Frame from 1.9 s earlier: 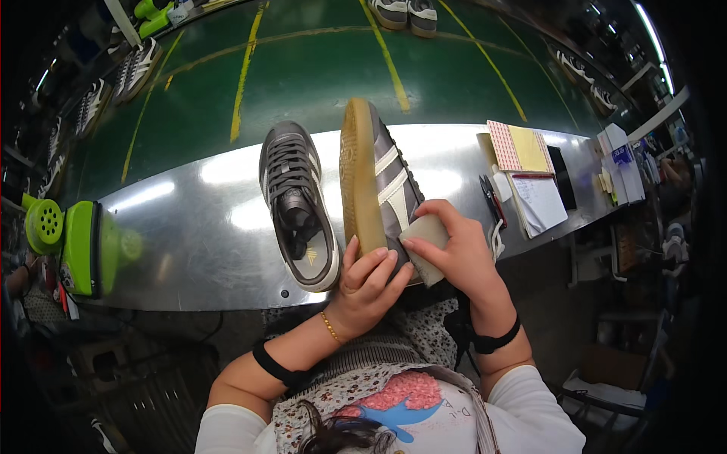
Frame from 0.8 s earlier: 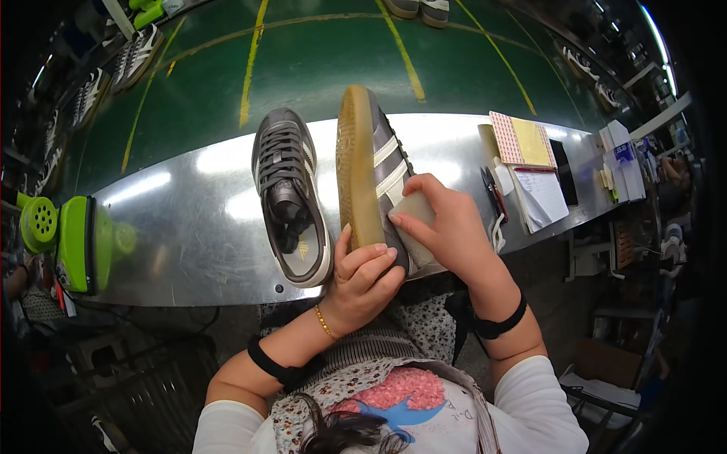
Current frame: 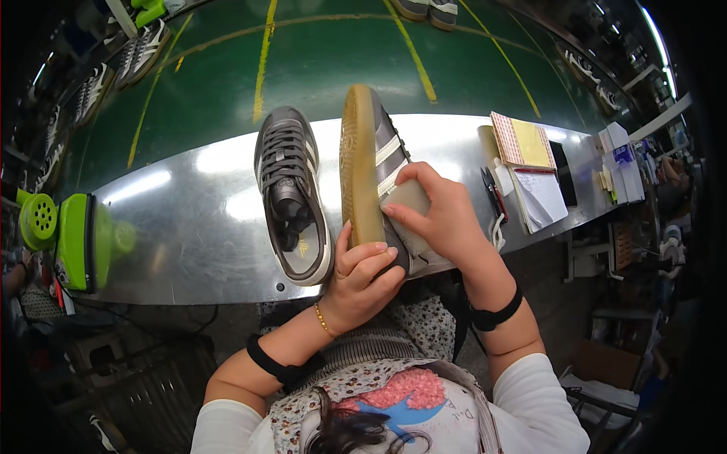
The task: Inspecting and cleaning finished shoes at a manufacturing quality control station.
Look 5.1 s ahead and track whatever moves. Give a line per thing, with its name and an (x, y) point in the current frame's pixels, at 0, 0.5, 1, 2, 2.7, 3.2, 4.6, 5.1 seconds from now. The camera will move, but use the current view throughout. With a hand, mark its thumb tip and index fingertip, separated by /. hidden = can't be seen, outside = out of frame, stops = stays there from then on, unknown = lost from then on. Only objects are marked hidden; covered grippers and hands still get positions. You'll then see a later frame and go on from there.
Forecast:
grey sneaker with white stripes and gum sole: (374, 176) (372, 175) (374, 174) (371, 172) (372, 174) (371, 172) (377, 175) (398, 168)
beige rubber cleaning block: (409, 211) (422, 233) (425, 234) (407, 199) (418, 224) (406, 207) (451, 214) (460, 221)
left hand: (395, 276)/(398, 275) (393, 277)/(398, 273) (394, 277)/(398, 273) (395, 277)/(400, 272) (393, 279)/(397, 274) (393, 277)/(397, 274) (389, 273)/(387, 271) (388, 302)/(349, 223)
right hand: (391, 206)/(405, 177) (399, 226)/(407, 198) (403, 235)/(408, 206) (393, 193)/(408, 169) (398, 228)/(405, 198) (387, 214)/(397, 186) (449, 211)/(462, 179) (400, 266)/(402, 247)

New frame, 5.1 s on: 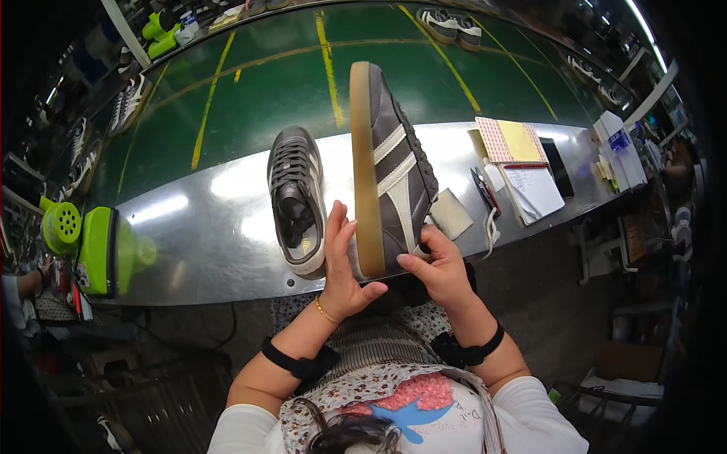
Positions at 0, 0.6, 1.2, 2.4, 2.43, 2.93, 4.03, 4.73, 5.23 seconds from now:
grey sneaker with white stripes and gum sole: (390, 170) (403, 165) (357, 197) (364, 196) (364, 195) (386, 191) (400, 197) (427, 221) (423, 215)
right hand: (399, 258)/(400, 243) (402, 268)/(404, 248) (445, 236)/(461, 180) (486, 223)/(477, 172) (485, 225)/(472, 180) (537, 171)/(536, 167) (537, 143)/(537, 144) (471, 270)/(461, 261) (474, 256)/(473, 240)

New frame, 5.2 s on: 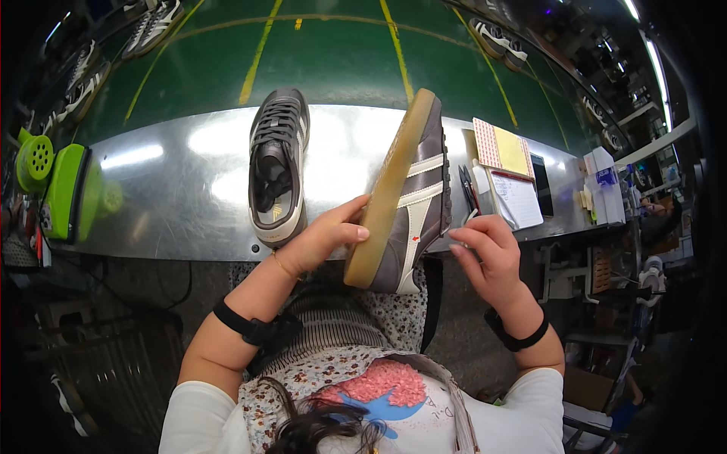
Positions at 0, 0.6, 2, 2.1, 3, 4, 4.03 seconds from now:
grey sneaker with white stripes and gum sole: (406, 199) (369, 168) (163, 232) (134, 256) (12, 231) hidden hidden
grey sneaker with white stripes and gum sole: (278, 166) (281, 158) (130, 248) (109, 273) (21, 269) hidden hidden
left hand: (371, 231)/(383, 201) (309, 244)/(303, 200) (175, 338)/(148, 291) (154, 355)/(128, 312) (18, 236)/(17, 254) unknown
right hand: (451, 250)/(454, 233) (388, 206)/(388, 169) (330, 202)/(329, 191) (321, 199)/(322, 185) (330, 210)/(332, 190) (320, 173)/(323, 147) (321, 172)/(323, 146)

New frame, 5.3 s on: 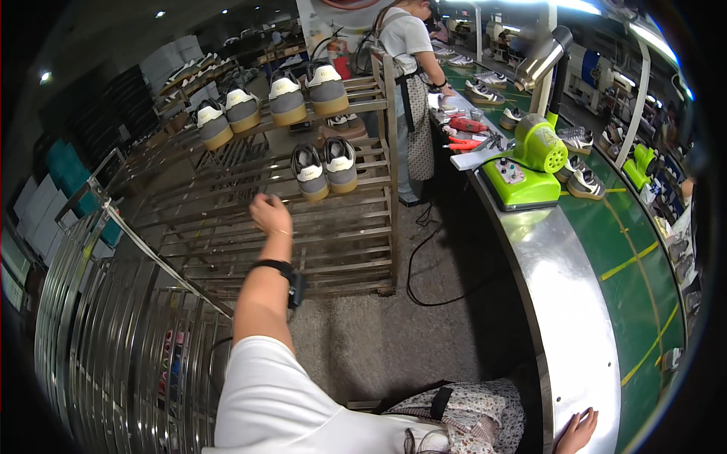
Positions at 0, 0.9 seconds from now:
left hand: (277, 197)/(269, 197) (556, 411)/(558, 410)
right hand: (577, 416)/(591, 411) (562, 419)/(576, 416)

